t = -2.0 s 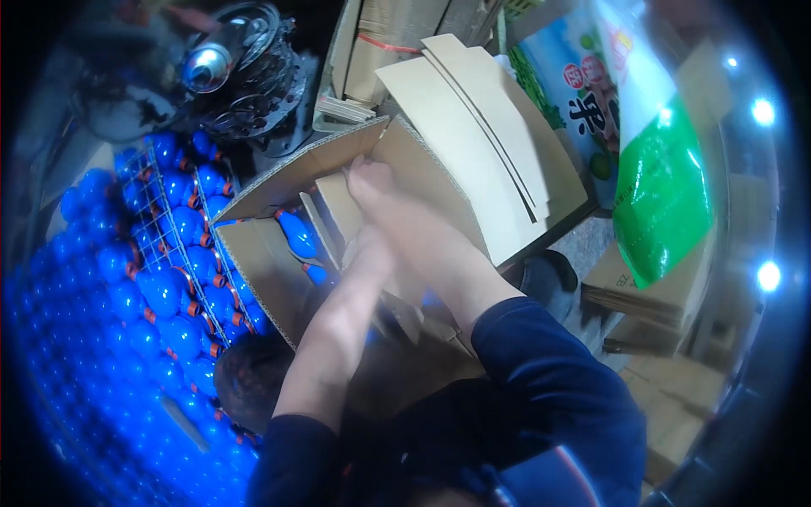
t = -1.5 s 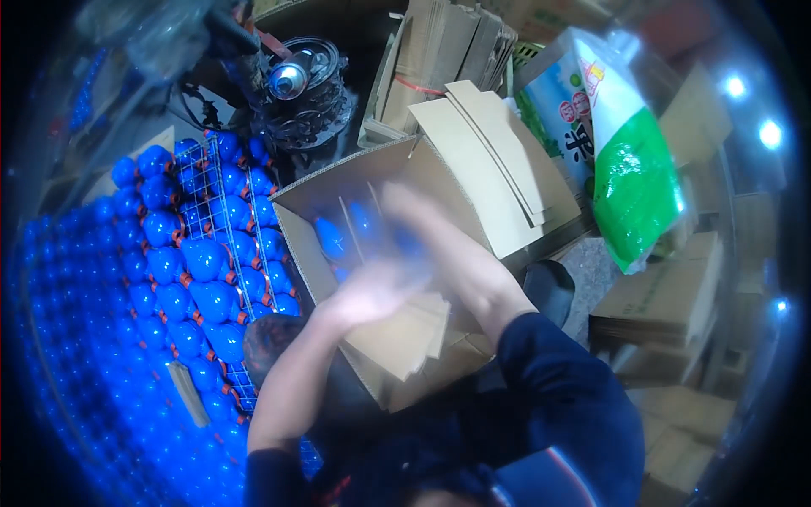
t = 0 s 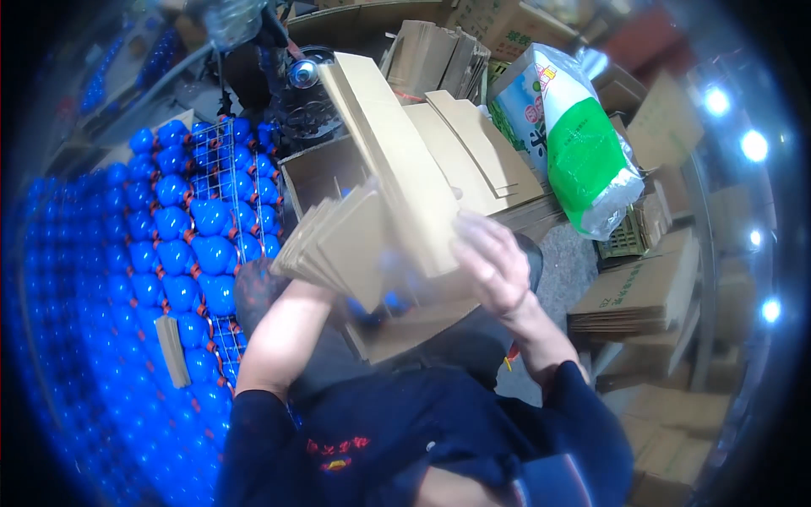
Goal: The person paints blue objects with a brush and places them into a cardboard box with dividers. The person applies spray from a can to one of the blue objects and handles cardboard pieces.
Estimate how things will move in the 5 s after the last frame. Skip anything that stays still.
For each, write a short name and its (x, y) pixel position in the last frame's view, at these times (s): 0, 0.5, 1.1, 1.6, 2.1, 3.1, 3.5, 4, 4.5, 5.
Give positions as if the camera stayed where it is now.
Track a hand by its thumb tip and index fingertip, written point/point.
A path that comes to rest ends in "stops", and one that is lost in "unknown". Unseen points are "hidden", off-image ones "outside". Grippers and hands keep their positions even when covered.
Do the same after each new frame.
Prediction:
bundle of short cardboard dividers: (332, 247) (310, 425) (330, 438) (277, 435) (191, 445) (229, 349) (224, 308) (232, 345) (341, 402) (361, 462)
bundle of long cardboard strips: (390, 162) (273, 290) (273, 303) (187, 309) (140, 408) (153, 418) stops
long cardboard strip: hidden (380, 227) (327, 236) stops
long cardboard strip: hidden hidden (376, 214) (371, 223) (366, 232) stops
long cardboard strip: hidden hidden hidden (349, 239) (399, 237) stops
blue spouted vessel with red rims: hidden hidden hidden hidden hidden (357, 298) (383, 297) (380, 309) (373, 335) (335, 421)
left hand: (374, 172)/(440, 174) (334, 358)/(330, 326) (338, 370)/(335, 343) (246, 364)/(238, 348) (159, 427)/(156, 426) (207, 300)/(228, 295) (203, 279)/(218, 262) (214, 296)/(220, 291) (345, 335)/(331, 310) (332, 443)/(306, 419)
right hand: (460, 254)/(454, 238) (392, 255)/(394, 242) (392, 249)/(400, 241) (381, 251)/(384, 242) (431, 246)/(436, 223) (376, 261)/(333, 277) (410, 261)/(370, 275) (408, 265)/(355, 289) (386, 276)/(348, 308) (281, 412)/(285, 399)

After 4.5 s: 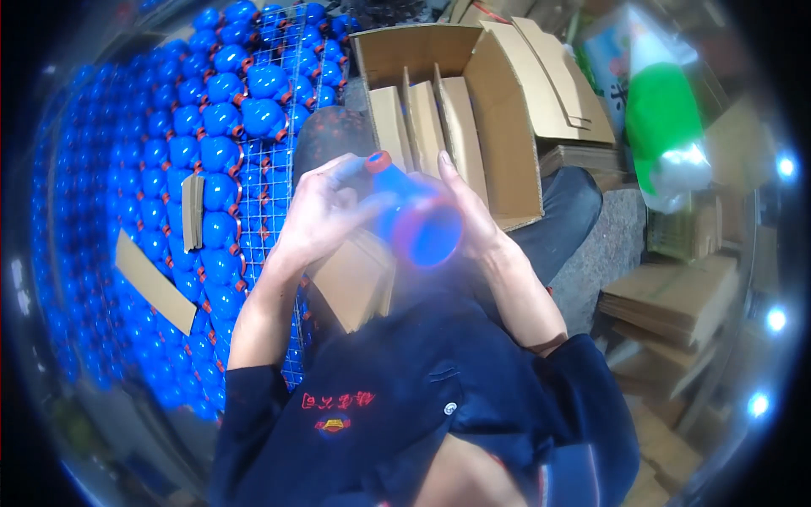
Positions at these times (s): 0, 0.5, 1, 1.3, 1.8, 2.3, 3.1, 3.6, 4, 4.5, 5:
bundle of short cardboard dividers: (354, 281) (352, 365) (302, 460) (311, 419) (311, 399) (291, 438) (303, 464) (258, 379) (255, 385) (350, 340) (374, 280)
blue spouted vessel with red rims: (412, 215) (340, 301) (245, 458) (287, 434) (297, 426) hidden hidden hidden hidden hidden hidden
blue spouted vessel with red rims: hidden hidden hidden hidden hidden hidden (240, 386) (320, 282) (335, 258) (391, 227) (450, 197)
left hand: (381, 203)/(374, 174) (327, 330)/(309, 296) (269, 457)/(267, 447) (296, 429)/(299, 420) (306, 393)/(309, 395) (265, 437)/(269, 437) (252, 423)/(274, 412) (241, 352)/(212, 359) (229, 359)/(211, 366) (367, 278)/(362, 214) (429, 225)/(423, 208)
right hand: (443, 151)/(392, 184) (279, 261)/(292, 263) (185, 197)/(204, 210) (252, 144)/(257, 155) (252, 162)/(263, 164) (243, 204)/(250, 200) (239, 325)/(244, 351) (316, 213)/(294, 254) (345, 189)/(305, 226) (435, 172)/(387, 184) (501, 176)/(484, 163)

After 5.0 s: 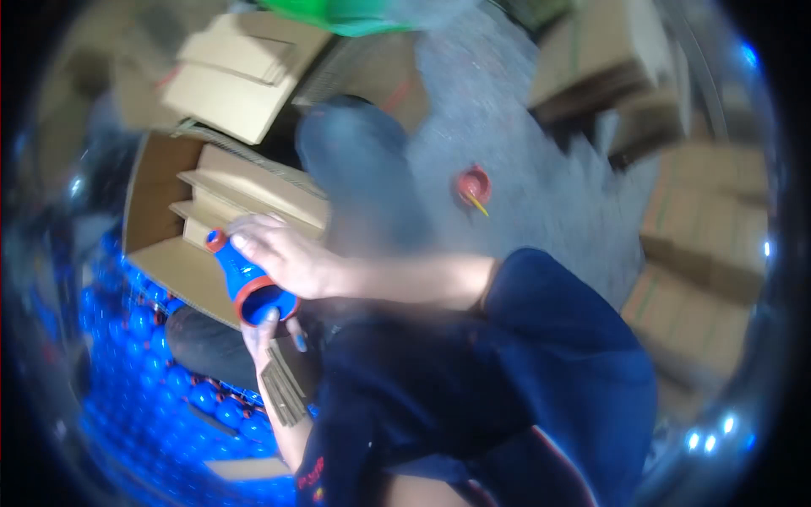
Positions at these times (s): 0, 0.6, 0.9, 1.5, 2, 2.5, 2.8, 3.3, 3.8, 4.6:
bundle of short cardboard dividers: (286, 384) (261, 359) (309, 363) (190, 277) (190, 252) (185, 259) (183, 265) (202, 251) (219, 252) (281, 364)
stack of wide cardboard sheets: (238, 74) (238, 74) (238, 74) (238, 74) (255, 59) (232, 17) (237, 94) stops
blue spouted vessel with red rims: (253, 286) (237, 276) (276, 279) (157, 206) (165, 184) (159, 190) (155, 202) (161, 190) (168, 199) (207, 291)
spray can: hidden hidden hidden hidden hidden (160, 75) (160, 75) (173, 54) hidden (313, 363)
left hand: (272, 313)/(267, 291) (273, 301)/(277, 288) (284, 294)/(292, 279) (163, 225)/(189, 202) (173, 202)/(189, 183) (164, 209)/(188, 183) (161, 218)/(186, 188) (166, 217)/(169, 204) (181, 226)/(173, 212) (228, 321)/(190, 291)
right hand: (241, 248)/(235, 240) (556, 219)/(543, 220) (502, 199)/(488, 203) (242, 35)/(250, 14) (247, 0)/outside outside (234, 15)/(255, 9) (227, 34)/(230, 17) outside (353, 290)/(306, 250)

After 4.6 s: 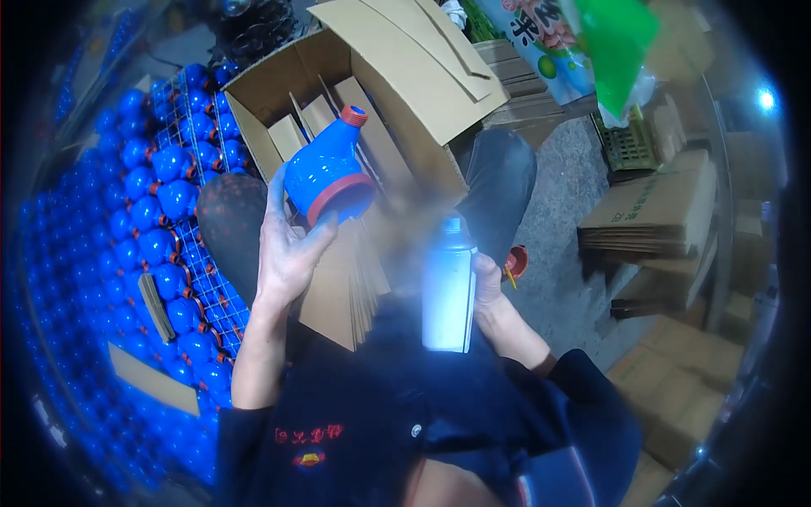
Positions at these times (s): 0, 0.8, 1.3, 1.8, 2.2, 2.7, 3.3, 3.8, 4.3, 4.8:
bundle of short cardboard dividers: (345, 289) (358, 306) (357, 303) (355, 302) (354, 301) (358, 301) (343, 297) (333, 291) (325, 290) (309, 279)
blue spouted vessel with red rims: (327, 175) (348, 197) (347, 192) (344, 192) (346, 192) (348, 192) (351, 191) stops
spray can: (449, 286) (419, 220) (418, 212) (408, 212) (407, 212) (403, 213) (406, 210) (408, 209) (407, 210) (575, 202)
left hand: (332, 214)/(299, 163) (348, 242)/(310, 186) (346, 236)/(310, 182) (350, 231)/(315, 182) (350, 233)/(317, 183) (350, 234)/(315, 183) (349, 230)/(333, 185) (344, 230)/(334, 191) (341, 229)/(337, 191) (350, 225)/(342, 211)
right hand: (478, 257)/(439, 209) (392, 256)/(383, 202) (396, 247)/(388, 192) (391, 243)/(379, 188) (388, 245)/(375, 188) (391, 244)/(378, 184) (398, 242)/(385, 184) (390, 243)/(379, 181) (399, 240)/(388, 182) (590, 175)/(620, 172)

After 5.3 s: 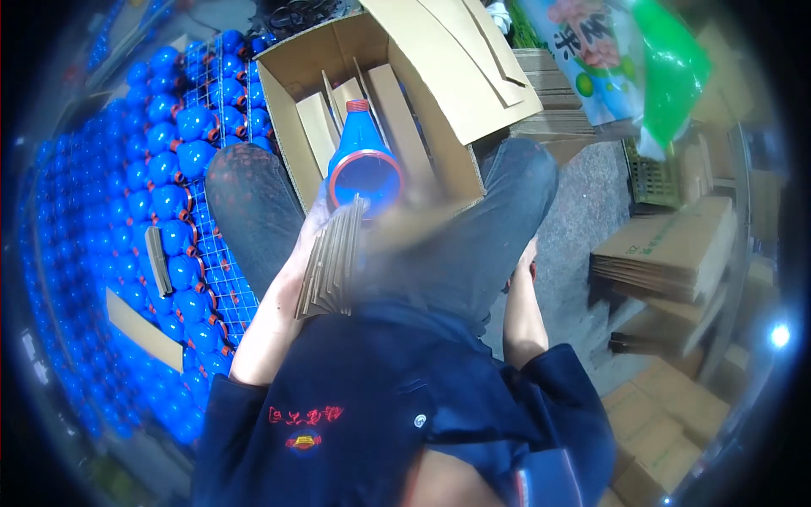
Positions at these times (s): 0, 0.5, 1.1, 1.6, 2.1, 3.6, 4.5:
bundle of short cardboard dividers: (332, 261) (370, 274) (227, 218) (211, 267) (188, 214) (340, 192) (329, 194)
blue spouted vessel with red rims: (364, 165) (316, 146) (329, 185) (343, 214) hidden hidden hidden
blue spouted vessel with red rims: hidden hidden hidden (196, 191) (278, 147) hidden hidden
blue spouted vessel with red rims: hidden hidden hidden hidden hidden (210, 151) (271, 145)
left hand: (357, 189)/(368, 184) (366, 196)/(312, 141) (208, 188)/(222, 175) (207, 220)/(224, 222) (175, 179)/(197, 165) (246, 179)/(274, 188) (299, 188)/(308, 181)
right hand: (525, 233)/(543, 232) (351, 193)/(386, 123) (341, 194)/(362, 167) (341, 213)/(354, 185) (279, 192)/(302, 113) (291, 247)/(289, 201) (316, 247)/(322, 200)

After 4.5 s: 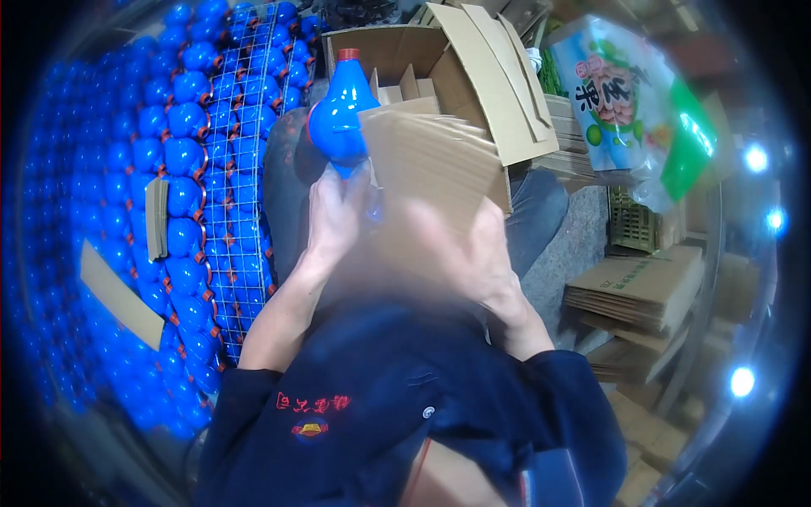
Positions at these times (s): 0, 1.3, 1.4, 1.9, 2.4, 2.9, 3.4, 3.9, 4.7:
bundle of short cardboard dividers: (428, 177) (559, 103) (537, 131) (366, 206) (338, 257) (344, 281) (303, 281) (357, 99) (342, 74)
blue spouted vessel with red rims: (343, 120) (391, 135) (369, 125) (324, 119) (407, 163) (441, 153) (452, 187) hidden hidden
left hand: (364, 168)/(367, 165) (391, 184)/(390, 182) (383, 175)/(385, 172) (363, 170)/(382, 176) (353, 226)/(383, 239) (329, 281)/(343, 255) (289, 288)/(320, 253) (352, 89)/(350, 76) (355, 46)/(356, 47)
right hand: (407, 223)/(415, 182) (527, 115)/(520, 100) (510, 154)/(510, 137) (407, 229)/(422, 174) (463, 126)/(406, 126) (493, 115)/(437, 117) (439, 166)/(438, 163) (408, 92)/(409, 88) (422, 124)/(428, 111)

